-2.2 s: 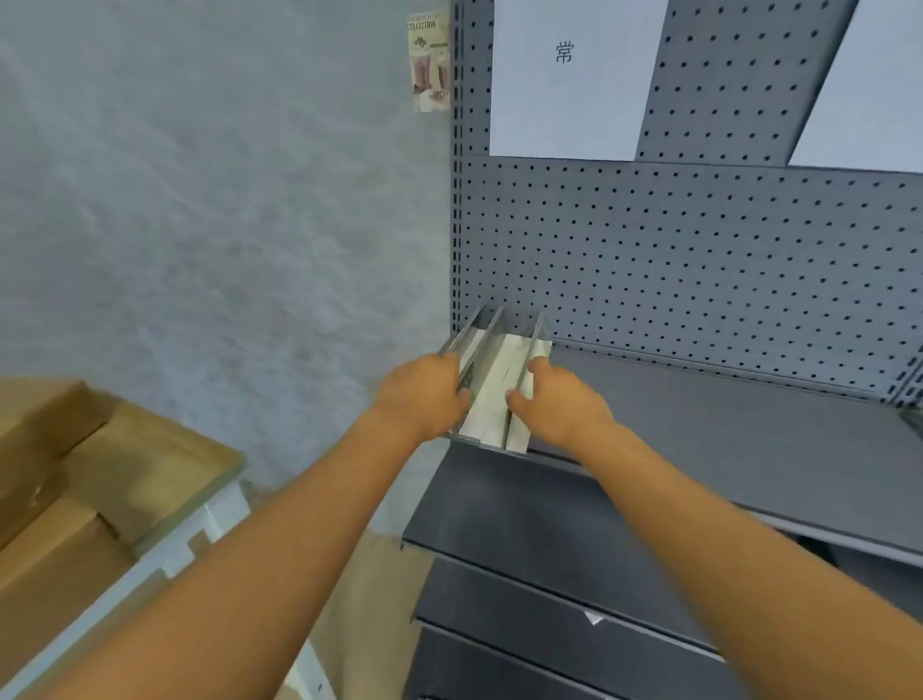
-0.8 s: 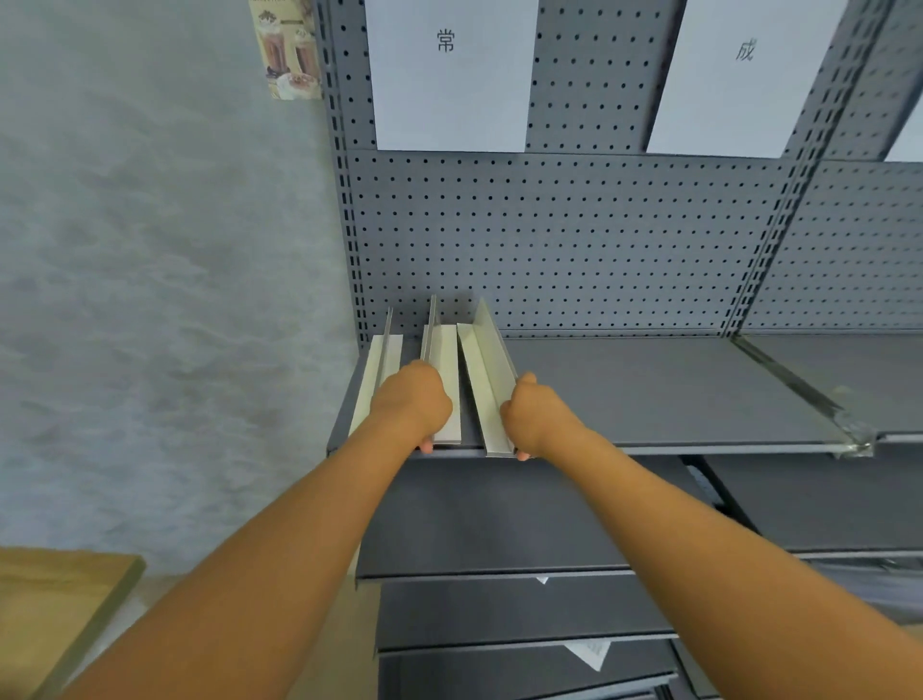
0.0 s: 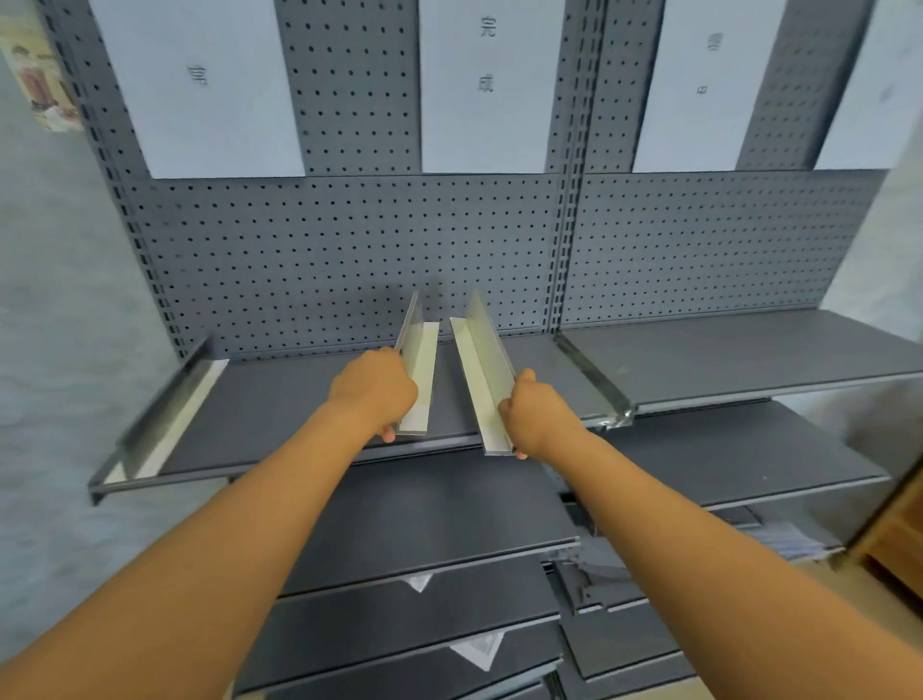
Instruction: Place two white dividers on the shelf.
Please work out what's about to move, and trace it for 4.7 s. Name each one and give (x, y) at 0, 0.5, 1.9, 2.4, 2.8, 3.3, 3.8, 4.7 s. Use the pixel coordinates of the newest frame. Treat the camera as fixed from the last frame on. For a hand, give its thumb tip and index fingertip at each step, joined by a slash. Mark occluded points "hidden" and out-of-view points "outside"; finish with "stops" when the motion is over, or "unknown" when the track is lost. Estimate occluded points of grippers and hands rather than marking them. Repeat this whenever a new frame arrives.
white shelf divider: (417, 368) (547, 354) (577, 371) (573, 366) (576, 363) (564, 360) stops
white shelf divider: (486, 372) (657, 363) (753, 340) (747, 328) (763, 329) (811, 327) (839, 334) (815, 335)
left hand: (392, 383)/(397, 384) (560, 368)/(553, 368) (626, 392)/(629, 386) (615, 373)/(614, 376) (633, 348)/(611, 354) (738, 353)/(715, 342) (800, 370)/(775, 359) (783, 346)/(767, 340)
right hand: (515, 404)/(518, 397) (693, 392)/(690, 390) (784, 352)/(783, 354) (778, 341)/(777, 343) (794, 341)/(792, 343) (846, 338)/(839, 341) (874, 347)/(863, 346) (855, 362)/(838, 343)

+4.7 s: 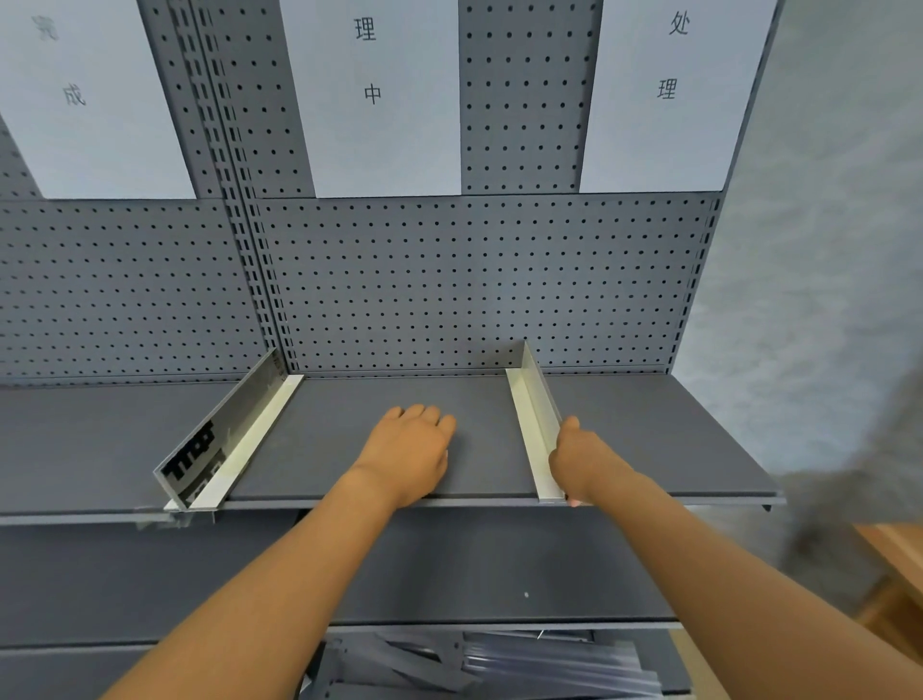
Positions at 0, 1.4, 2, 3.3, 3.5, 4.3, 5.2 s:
white shelf divider: (537, 421) hidden hidden hidden hidden outside hidden
left hand: (444, 438)/(442, 425) outside outside outside outside outside outside
right hand: (571, 468)/(573, 435) outside outside outside outside outside outside

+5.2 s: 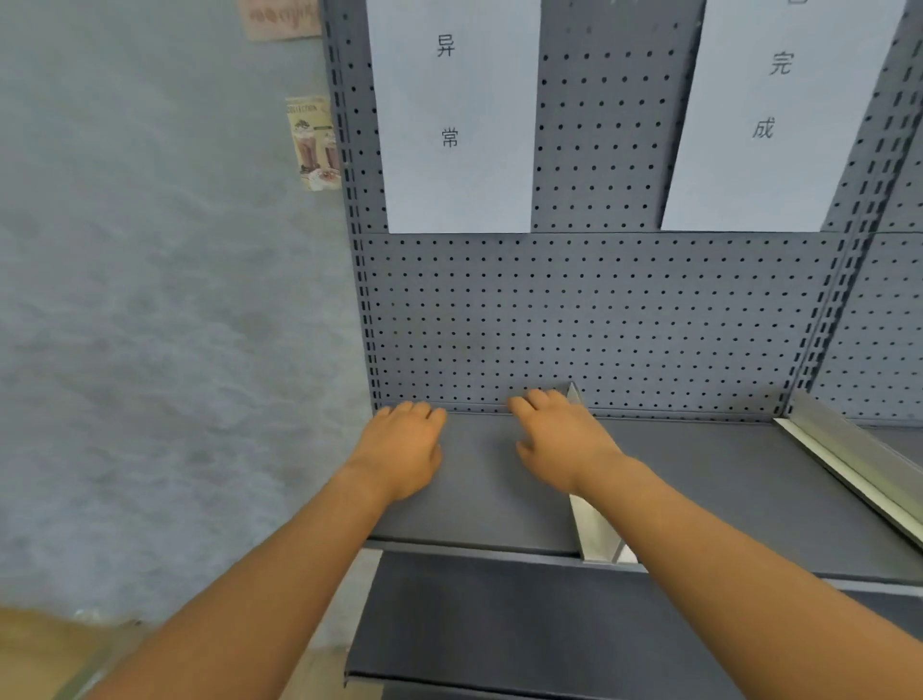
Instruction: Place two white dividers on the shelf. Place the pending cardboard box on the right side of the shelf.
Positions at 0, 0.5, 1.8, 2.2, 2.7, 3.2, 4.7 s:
left hand: (437, 434)/(440, 415) (236, 520)/(239, 485) unknown
right hand: (521, 434)/(511, 402) (362, 482)/(337, 435) unknown

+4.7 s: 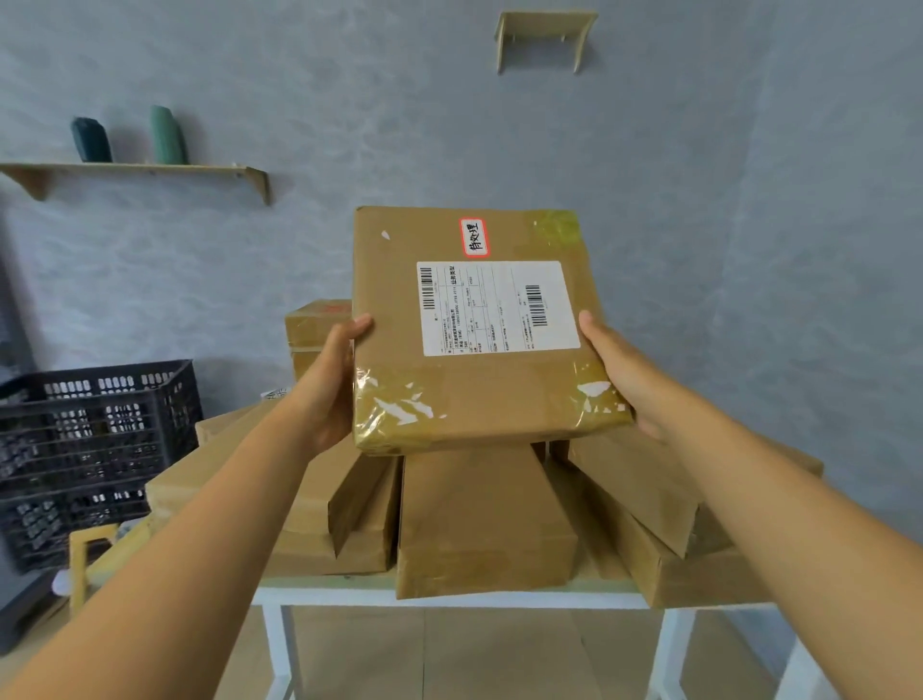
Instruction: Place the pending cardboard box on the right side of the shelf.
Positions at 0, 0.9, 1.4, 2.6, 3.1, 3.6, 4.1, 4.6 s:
taped cardboard box labeled 待处理 (pending): (483, 329) (504, 389) (524, 357) (590, 389) (723, 517) hidden hidden hidden
left hand: (371, 319)/(410, 337) (459, 314)/(456, 261) (436, 292)/(397, 243) (497, 342)/(502, 354) (601, 396)/(609, 398) unknown
right hand: (577, 312)/(563, 329) (610, 316)/(600, 297) (619, 324)/(591, 338) (715, 371)/(699, 378) outside unknown

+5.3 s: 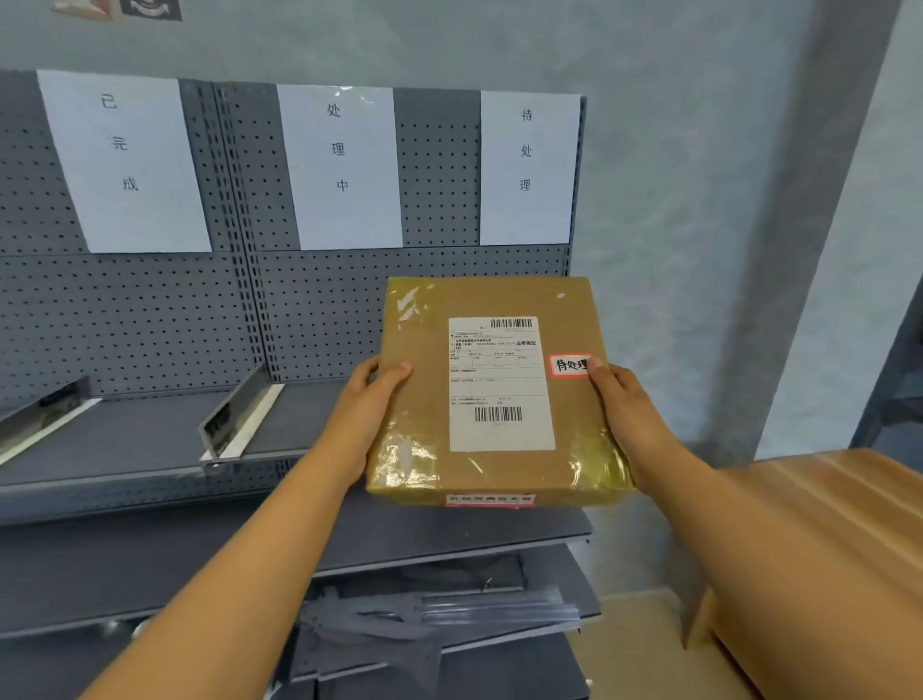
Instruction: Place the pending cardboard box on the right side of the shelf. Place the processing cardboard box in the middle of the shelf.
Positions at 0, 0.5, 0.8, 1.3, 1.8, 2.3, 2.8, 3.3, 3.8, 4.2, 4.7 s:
taped cardboard box labeled 待处理 (pending): (495, 390) (562, 353) (565, 358) (548, 366) (547, 364) (561, 350) hidden hidden hidden hidden hidden
left hand: (408, 361)/(397, 357) (507, 334)/(492, 334) (515, 342)/(499, 347) (499, 357)/(478, 366) (494, 354)/(472, 345) (392, 356)/(377, 339) outside outside unknown
right hand: (593, 357)/(589, 367) (619, 338)/(618, 351) (610, 340)/(601, 356) (577, 351)/(572, 370) (572, 348)/(581, 344) (440, 350)/(424, 337) (76, 468)/(33, 437) outside unknown

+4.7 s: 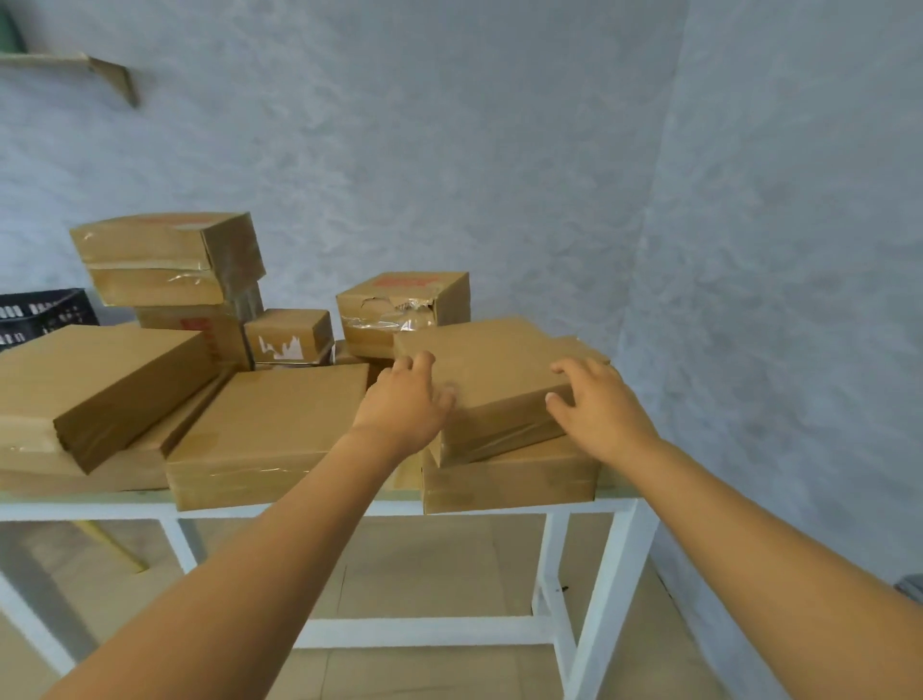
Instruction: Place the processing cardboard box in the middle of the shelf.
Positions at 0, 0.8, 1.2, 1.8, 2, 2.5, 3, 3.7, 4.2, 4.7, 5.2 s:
cardboard box labeled 处理中 (processing): (493, 384) (501, 367) (491, 297) (475, 137) (460, 168) (453, 241) (443, 237) (497, 276) (637, 336) outside hidden
left hand: (449, 385)/(432, 356) (461, 357)/(443, 371) (434, 288)/(427, 286) (532, 137)/(487, 143) (475, 159)/(424, 185) (368, 224)/(387, 232) (372, 223)/(379, 229) (427, 250)/(429, 259) (528, 285)/(551, 298) outside unknown
right hand: (549, 391)/(552, 365) (569, 349)/(584, 356) (567, 291)/(551, 304) (493, 220)/(551, 144) (475, 244)/(476, 186) (546, 225)/(538, 241) (541, 223)/(531, 241) (592, 258)/(581, 275) (769, 349)/(759, 373) unknown

